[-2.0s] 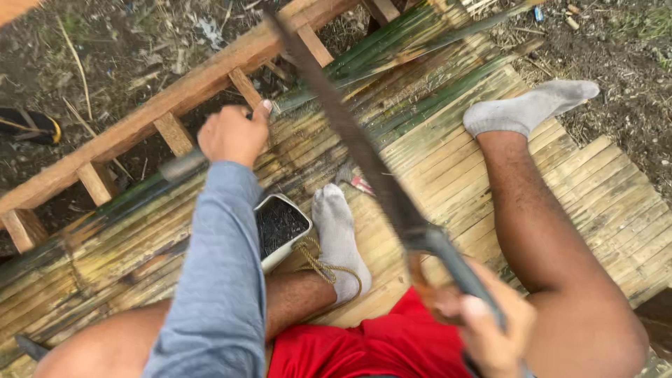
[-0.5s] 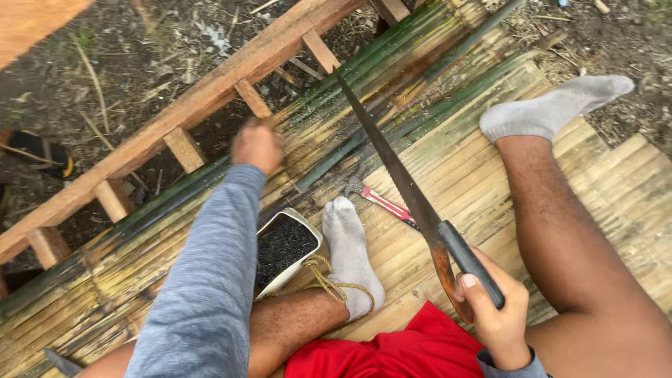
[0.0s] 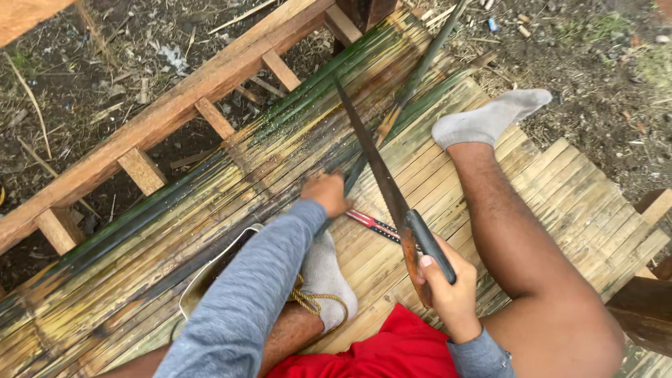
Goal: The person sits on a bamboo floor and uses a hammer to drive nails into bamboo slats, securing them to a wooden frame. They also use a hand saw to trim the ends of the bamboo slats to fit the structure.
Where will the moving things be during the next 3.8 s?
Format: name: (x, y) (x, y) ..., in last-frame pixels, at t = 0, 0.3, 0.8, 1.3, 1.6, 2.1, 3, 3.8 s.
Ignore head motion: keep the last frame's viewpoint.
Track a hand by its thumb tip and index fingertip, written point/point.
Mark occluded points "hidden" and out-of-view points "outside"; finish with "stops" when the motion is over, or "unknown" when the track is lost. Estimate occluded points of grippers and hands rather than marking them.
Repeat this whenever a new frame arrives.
hand saw: (391, 197) (407, 178) (460, 176) (432, 196) (435, 192) (529, 216) (600, 242) (600, 242)
red and blue claw hammer: (373, 224) (373, 224) (373, 224) (373, 224) (373, 224) (373, 224) (373, 224) (549, 292)
white plastic nail container with rope: (215, 275) (215, 275) (215, 275) (215, 275) (215, 275) (215, 275) (271, 280) (288, 192)
long green bamboo slat: (404, 97) (339, 103) (246, 157) (210, 142) (211, 129) (249, 119) (185, 236) (185, 236)
left hand: (347, 197)/(336, 184) (235, 180)/(224, 182) (216, 190)/(211, 172) (196, 158)/(194, 154) (195, 148)/(199, 147) (269, 139)/(260, 117) (323, 290)/(292, 272) (354, 180)/(347, 177)
right hand: (427, 262)/(422, 236) (441, 261)/(439, 233) (442, 262)/(444, 242) (415, 252)/(425, 232) (419, 251)/(430, 232) (535, 286)/(555, 260) (445, 262)/(451, 236) (472, 256)/(474, 257)

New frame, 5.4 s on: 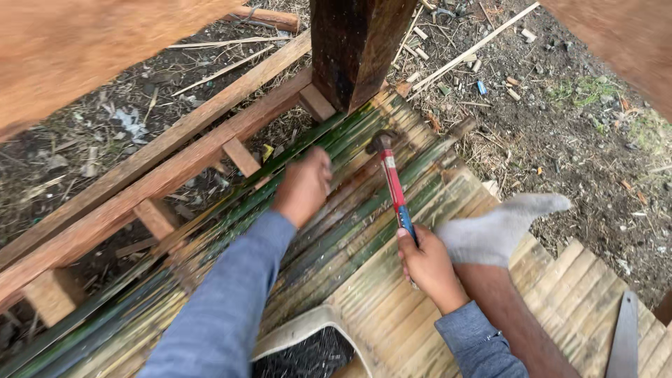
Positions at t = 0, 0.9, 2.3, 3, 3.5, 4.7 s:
red and blue claw hammer: (396, 191) (377, 157) (407, 167) (372, 146) (382, 138) (325, 190)
left hand: (321, 173)/(327, 172) (331, 119)/(328, 116) (320, 131)/(310, 94) (325, 181)/(325, 166) (308, 356)/(309, 347) (258, 162)/(255, 158)
right hand: (399, 238)/(399, 248) (372, 187)/(379, 192) (375, 192)/(380, 197) (368, 194)/(376, 202) (383, 208)/(381, 212) (314, 232)/(326, 237)

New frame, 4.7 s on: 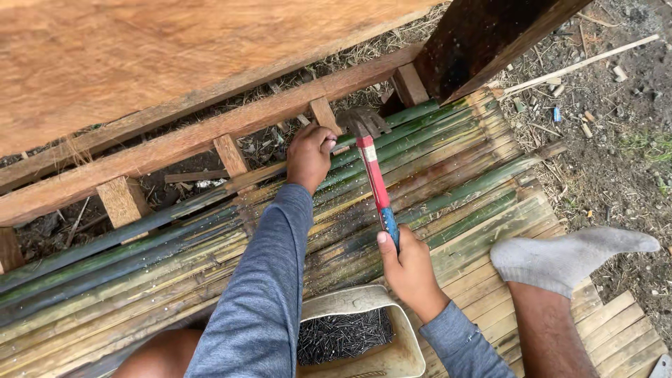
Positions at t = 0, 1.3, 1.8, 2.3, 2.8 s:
red and blue claw hammer: (377, 184) (400, 192) (366, 181) (383, 174) (414, 195)
long green bamboo slat: (228, 188) (216, 197) (217, 199) (224, 200) (227, 200)
left hand: (332, 140)/(331, 135) (311, 153)/(296, 174) (305, 161)/(299, 171) (304, 164)/(299, 176) (310, 176)/(302, 167)
right hand: (379, 229)/(386, 236) (401, 251)/(406, 259) (382, 237)/(391, 249) (390, 227)/(390, 239) (400, 243)/(396, 243)

